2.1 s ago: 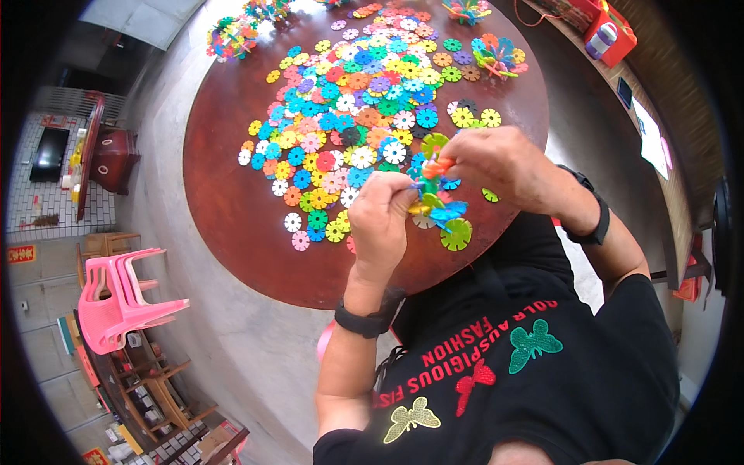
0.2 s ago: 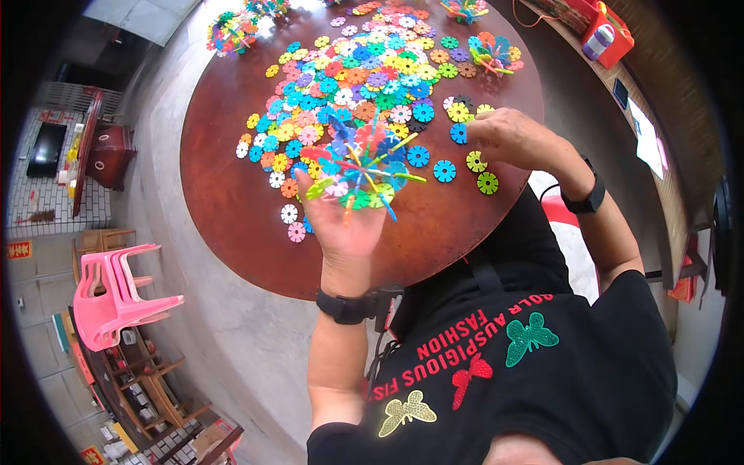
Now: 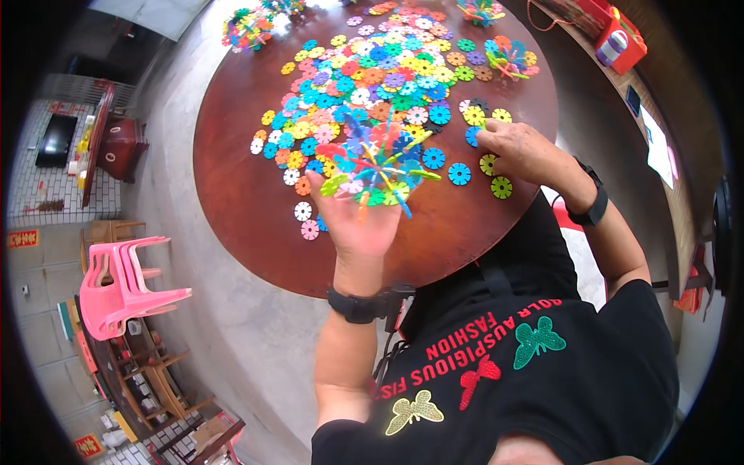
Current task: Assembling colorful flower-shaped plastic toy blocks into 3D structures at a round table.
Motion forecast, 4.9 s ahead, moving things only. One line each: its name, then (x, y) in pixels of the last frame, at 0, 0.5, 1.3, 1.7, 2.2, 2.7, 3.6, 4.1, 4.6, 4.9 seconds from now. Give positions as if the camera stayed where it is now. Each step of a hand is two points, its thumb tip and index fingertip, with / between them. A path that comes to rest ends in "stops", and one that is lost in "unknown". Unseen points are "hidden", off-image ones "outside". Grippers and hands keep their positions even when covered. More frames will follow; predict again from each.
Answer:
multicolored flower-disc structure: (374, 164) (370, 153) (420, 170) (418, 172) (420, 172) (412, 170) (412, 174) (414, 176) (411, 170) (383, 167)
lime flower disc: (489, 164) (486, 165) (452, 208) (449, 211) (451, 211) (447, 213) (447, 212) (442, 213) (437, 217) (395, 200)
left hand: (301, 171)/(357, 126) (308, 184)/(357, 131) (423, 210)/(381, 146) (415, 224)/(381, 137) (421, 233)/(394, 141) (424, 202)/(377, 148) (426, 179)/(391, 155) (423, 178)/(393, 159) (420, 179)/(392, 160) (377, 173)/(375, 155)
right hand: (496, 165)/(487, 149) (494, 171)/(490, 150) (465, 215)/(465, 200) (461, 218)/(465, 202) (464, 217)/(466, 202) (462, 222)/(467, 206) (458, 219)/(467, 207) (452, 220)/(464, 208) (450, 224)/(460, 215) (460, 153)/(459, 142)

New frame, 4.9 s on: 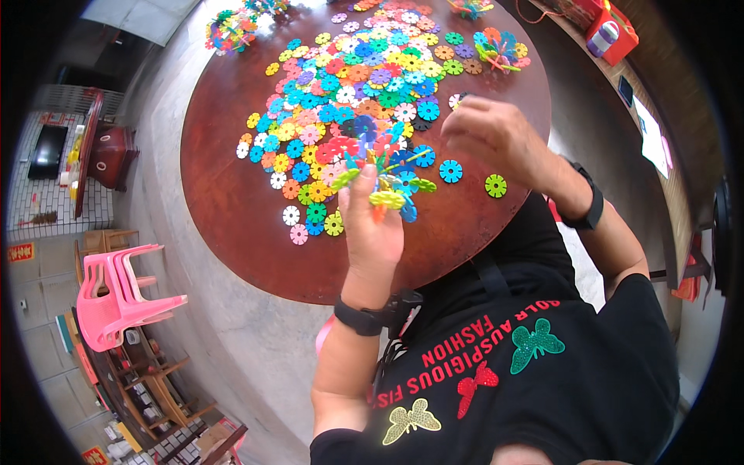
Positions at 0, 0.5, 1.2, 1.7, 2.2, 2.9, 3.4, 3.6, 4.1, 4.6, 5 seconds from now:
multicolored flower-disc structure: (374, 166) (372, 161) (365, 154) (384, 164) (382, 154) (399, 156) (399, 166) (401, 165) (399, 173) (395, 177) (402, 167)
lime flower disc: (387, 200) (369, 191) (351, 189) (361, 205) (352, 162) (405, 175) (416, 175) (420, 180) (399, 190) (408, 193) (423, 188)
yellow-green flower disc: (465, 109) (465, 109) (465, 109) (468, 111) (468, 109) (434, 199) (425, 208) (424, 209) (420, 219) (417, 223) (430, 218)
left hand: (368, 172)/(366, 154) (335, 169)/(361, 145) (317, 176)/(352, 140) (326, 170)/(375, 137) (309, 179)/(376, 135) (412, 195)/(378, 142) (412, 183)/(386, 154) (421, 193)/(387, 154) (414, 193)/(386, 166) (413, 187)/(381, 173) (426, 180)/(366, 152)
right hand: (453, 149)/(452, 138) (480, 129)/(473, 117) (483, 100)/(480, 91) (471, 112)/(471, 98) (475, 113)/(476, 104) (449, 204)/(453, 189) (443, 214)/(453, 203) (444, 216)/(454, 205) (445, 219)/(458, 215) (445, 227)/(453, 219) (443, 203)/(462, 175)

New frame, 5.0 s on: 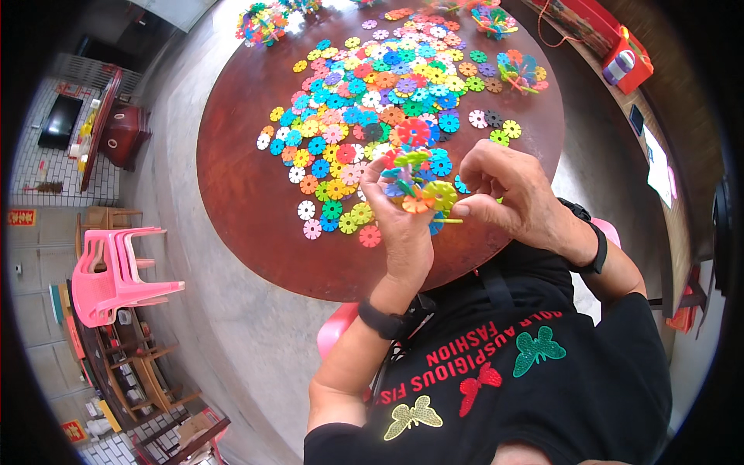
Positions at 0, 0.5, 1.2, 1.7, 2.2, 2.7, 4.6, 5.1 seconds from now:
multicolored flower-disc structure: (420, 173) (441, 160) (442, 168) (442, 178) (447, 176) (448, 176) (447, 188) (417, 181)
pink flower disc: (478, 119) (478, 119) (478, 119) (478, 119) (482, 122) (466, 154) (461, 188) (376, 178)
left hand: (442, 188)/(386, 156) (426, 183)/(414, 153) (425, 178)/(413, 165) (413, 175)/(404, 170) (417, 178)/(407, 174) (421, 179)/(413, 176) (421, 182)/(409, 175) (368, 162)/(370, 164)
right hand: (458, 210)/(477, 185) (469, 176)/(466, 156) (465, 180)/(474, 172) (507, 115)/(504, 108) (478, 126)/(479, 113) (460, 156)/(460, 151) (455, 171)/(444, 166) (501, 115)/(500, 109)

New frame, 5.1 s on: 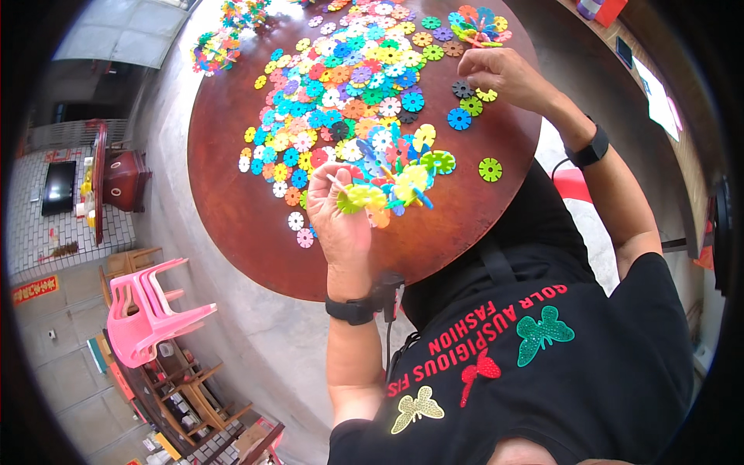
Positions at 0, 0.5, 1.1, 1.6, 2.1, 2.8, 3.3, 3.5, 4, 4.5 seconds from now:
multicolored flower-disc structure: (389, 172) (397, 201) (394, 205) (397, 195) (383, 189) (388, 198) (385, 197) (376, 194) (370, 193) (377, 192)
pink flower disc: (338, 185) (338, 232) (332, 231) (338, 219) (326, 216) (327, 223) (321, 222) (313, 219) stops
yellow-green flower disc: (487, 93) (487, 93) (487, 93) (485, 91) (482, 89) (470, 111) (479, 93) stops
left hand: (335, 166)/(339, 166) (337, 195)/(331, 192) (333, 195)/(330, 191) (340, 186)/(335, 180) (325, 184)/(322, 177) (331, 186)/(327, 180) (324, 187)/(322, 181) (315, 183)/(316, 179) (309, 185)/(311, 179) (319, 177)/(318, 173)
right hand: (469, 79)/(467, 73) (476, 86)/(470, 80) (475, 84)/(470, 78) (474, 88)/(474, 77) (479, 94)/(468, 82) (472, 122)/(456, 109) (474, 107)/(460, 94) (482, 100)/(466, 91) (454, 102)/(441, 94) (424, 109)/(410, 91)

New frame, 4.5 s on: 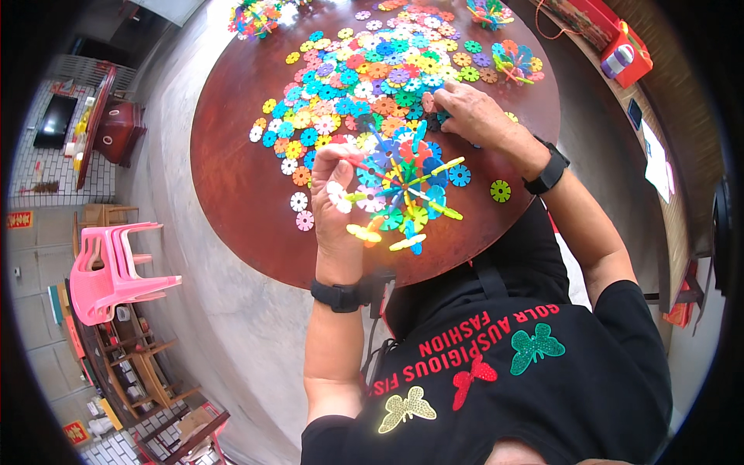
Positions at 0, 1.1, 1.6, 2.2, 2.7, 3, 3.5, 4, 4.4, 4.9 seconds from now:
multicolored flower-disc structure: (399, 186) (407, 189) (408, 189) (409, 190) (407, 170) (403, 181) (402, 153) (396, 142) (387, 142) (396, 154)
pink flower disc: (338, 196) (355, 194) (357, 193) (357, 193) hidden hidden hidden hidden hidden hidden
purple flower disc: (399, 77) (399, 77) (399, 77) (401, 74) (468, 171) (468, 191) (473, 166) (455, 193) (435, 140) (400, 137)
left hand: (345, 159)/(344, 155) (360, 160)/(360, 157) (360, 159)/(359, 155) (360, 160)/(361, 154) (363, 155)/(366, 157) (365, 158)/(368, 157) (338, 163)/(329, 157) (396, 176)/(387, 160) (369, 162)/(362, 162) (378, 164)/(375, 165)
right hand: (446, 123)/(438, 103) (464, 122)/(460, 105) (421, 96)/(413, 80) (406, 67)/(409, 67) (471, 155)/(466, 162) (470, 173)/(460, 179) (475, 153)/(460, 161) (460, 181)/(459, 180) (441, 138)/(438, 129) (399, 131)/(395, 124)

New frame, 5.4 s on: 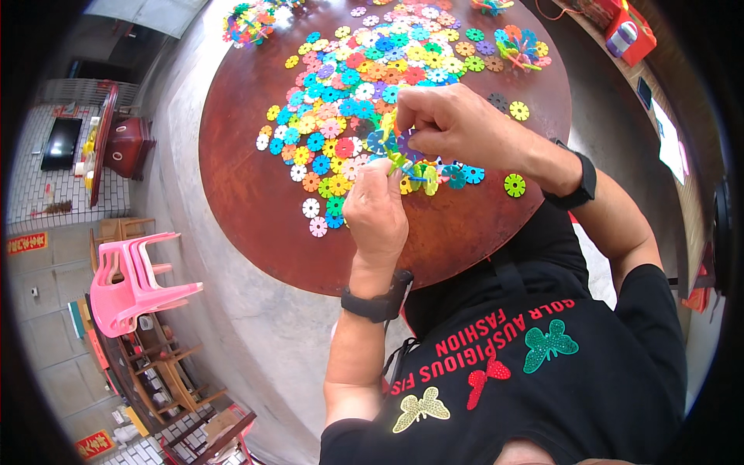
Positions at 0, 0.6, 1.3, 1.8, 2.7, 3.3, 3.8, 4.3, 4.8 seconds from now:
multicolored flower-disc structure: (409, 157) (416, 164) (412, 146) (364, 135) (339, 152) (355, 157) (392, 155) (397, 161) (401, 164)
purple flower disc: (410, 145) (418, 154) (419, 150) (384, 165) (332, 191) (341, 187) (392, 182) (403, 181) (412, 185)
golden yellow flower disc: hidden hidden hidden hidden hidden (456, 66) (438, 171) (431, 187) (428, 192)
left hand: (393, 168)/(387, 161) (401, 173)/(396, 167) (383, 160)/(366, 145) (345, 162)/(374, 138) (315, 173)/(336, 150) (331, 166)/(360, 141) (371, 163)/(388, 145) (389, 163)/(394, 153) (392, 172)/(397, 159)
right hand: (412, 136)/(411, 128) (420, 154)/(416, 140) (429, 157)/(416, 143) (401, 243)/(384, 226) (440, 53)/(424, 40) (453, 64)/(453, 59) (449, 173)/(440, 156) (447, 189)/(442, 175) (449, 201)/(448, 193)

